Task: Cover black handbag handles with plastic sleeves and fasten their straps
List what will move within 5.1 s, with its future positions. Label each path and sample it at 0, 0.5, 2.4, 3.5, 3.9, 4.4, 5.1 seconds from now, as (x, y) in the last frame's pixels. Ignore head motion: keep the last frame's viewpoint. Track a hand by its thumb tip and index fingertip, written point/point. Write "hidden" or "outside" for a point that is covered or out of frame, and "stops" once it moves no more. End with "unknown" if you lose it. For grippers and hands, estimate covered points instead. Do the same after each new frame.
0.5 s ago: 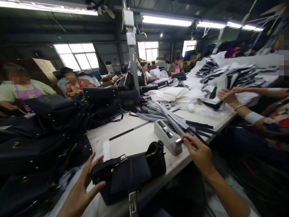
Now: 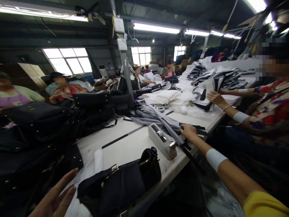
black strap in plastic sleeve: (174, 128) (156, 118) hidden outside outside outside outside
right hand: (178, 128)/(179, 126) (154, 115)/(151, 111) outside outside outside outside outside

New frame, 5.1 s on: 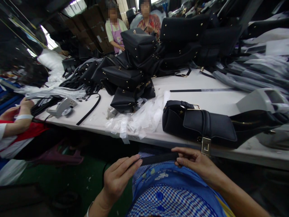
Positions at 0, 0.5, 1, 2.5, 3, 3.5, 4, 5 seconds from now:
black strap in plastic sleeve: (154, 159) (161, 158) (139, 157) (134, 161) (136, 164) (140, 163) (158, 163) (217, 117)
left hand: (133, 168)/(141, 162) (140, 164)/(150, 159) (121, 154)/(129, 147) (125, 167)/(123, 178) (128, 167)/(123, 180) (132, 169)/(134, 173) (150, 162)/(156, 157) outside/(270, 115)
right hand: (176, 158)/(171, 150) (189, 161)/(181, 151) (158, 170)/(155, 167) (152, 149)/(151, 149) (156, 149)/(153, 148) (159, 147)/(154, 149) (176, 157)/(165, 154) (282, 122)/(271, 111)

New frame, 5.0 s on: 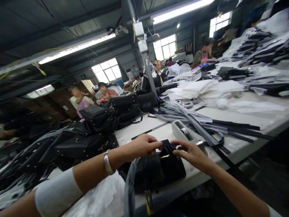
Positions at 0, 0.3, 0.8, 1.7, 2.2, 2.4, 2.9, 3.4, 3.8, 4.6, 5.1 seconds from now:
black handbag with gold clasp: (156, 169) (153, 174) (148, 179) (147, 178) (150, 179) (151, 180) (152, 181) (152, 182) (152, 182) (146, 184) (146, 185)
black strap in plastic sleeve: (132, 172) (124, 175) (126, 179) (127, 193) (123, 207) (120, 209) (164, 164) (171, 165) (172, 165) (158, 161) (160, 163)
left hand: (167, 144)/(159, 153) (164, 149)/(154, 157) (161, 155)/(155, 161) (159, 156)/(158, 154) (165, 170)/(166, 158) (164, 170)/(164, 160) (165, 170)/(165, 162) (164, 169)/(164, 161) (164, 168)/(163, 160) (160, 170)/(154, 165) (163, 172)/(158, 167)
right hand: (173, 151)/(168, 144) (162, 155)/(163, 149) (160, 160)/(161, 155) (160, 162)/(160, 153) (166, 165)/(163, 160) (165, 163)/(163, 162) (171, 164)/(171, 168) (190, 168)/(189, 171) (193, 169)/(192, 170) (163, 169)/(161, 167) (166, 170)/(164, 168)

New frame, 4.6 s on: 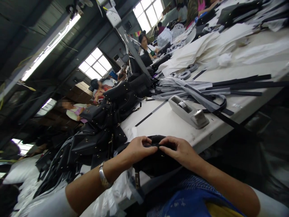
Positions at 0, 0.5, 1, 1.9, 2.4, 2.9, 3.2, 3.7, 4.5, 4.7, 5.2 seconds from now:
black handbag with gold clasp: (154, 161) (154, 161) (156, 163) (159, 156) (153, 156) (153, 156) (153, 156) (153, 156) (153, 156) (153, 157) (134, 166)
black strap in plastic sleeve: (155, 141) (158, 142) (160, 143) (142, 154) (129, 166) (95, 170) (87, 143) (25, 166) (105, 139) (133, 132) (134, 142)
left hand: (158, 148)/(153, 145) (161, 150)/(157, 146) (162, 149)/(159, 145) (139, 145)/(141, 138) (123, 173)/(134, 166) (78, 186)/(93, 183) (68, 176)/(79, 167) outside (121, 144)/(119, 133) (134, 148)/(134, 144) (97, 146)/(101, 136)
right hand: (161, 147)/(160, 146) (164, 147)/(162, 145) (165, 148)/(164, 144) (165, 141)/(162, 138) (142, 145)/(138, 144) (98, 167)/(113, 164) (97, 130)/(111, 128) (57, 165)/(93, 161) (74, 123)/(101, 121) (119, 125)/(131, 127) (127, 140)/(133, 144)

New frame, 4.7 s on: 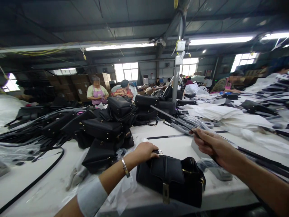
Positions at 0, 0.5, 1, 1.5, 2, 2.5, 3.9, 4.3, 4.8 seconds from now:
black handbag with gold clasp: (171, 178) (169, 174) (163, 177) (168, 180) (171, 184) (170, 182) (166, 186) stops
black strap in plastic sleeve: (203, 142) (182, 151) (162, 153) (164, 158) (175, 161) (181, 159) (175, 137) (176, 134) (181, 139)
left hand: (159, 158)/(158, 154) (142, 133)/(143, 127) (148, 141)/(150, 133) (150, 138)/(157, 137) (155, 158)/(160, 149) (159, 178)/(165, 169) (163, 155)/(163, 145) (167, 157)/(169, 149) (164, 156)/(165, 144)
right hand: (195, 129)/(194, 137) (177, 145)/(175, 152) (152, 144)/(150, 148) (155, 144)/(152, 146) (162, 144)/(160, 144) (170, 142)/(167, 144) (162, 132)/(152, 135) (193, 115)/(181, 115) (165, 145)/(164, 149)

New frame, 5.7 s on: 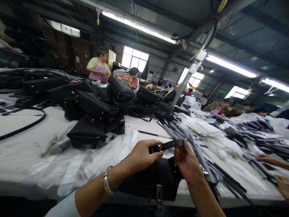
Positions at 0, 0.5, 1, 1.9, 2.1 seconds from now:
black handbag with gold clasp: (153, 180) (152, 179) (159, 177) (151, 179) (152, 179)
black strap in plastic sleeve: (174, 144) (177, 141) (180, 141) (188, 141) (188, 137)
left hand: (164, 154)/(168, 146) (161, 144)/(164, 142) (162, 144)/(162, 141) (160, 145)/(160, 137) (159, 151)/(158, 139)
right hand: (183, 138)/(183, 141) (184, 137)/(175, 137) (171, 142)/(165, 137) (160, 147)/(157, 142) (168, 138)/(167, 134)

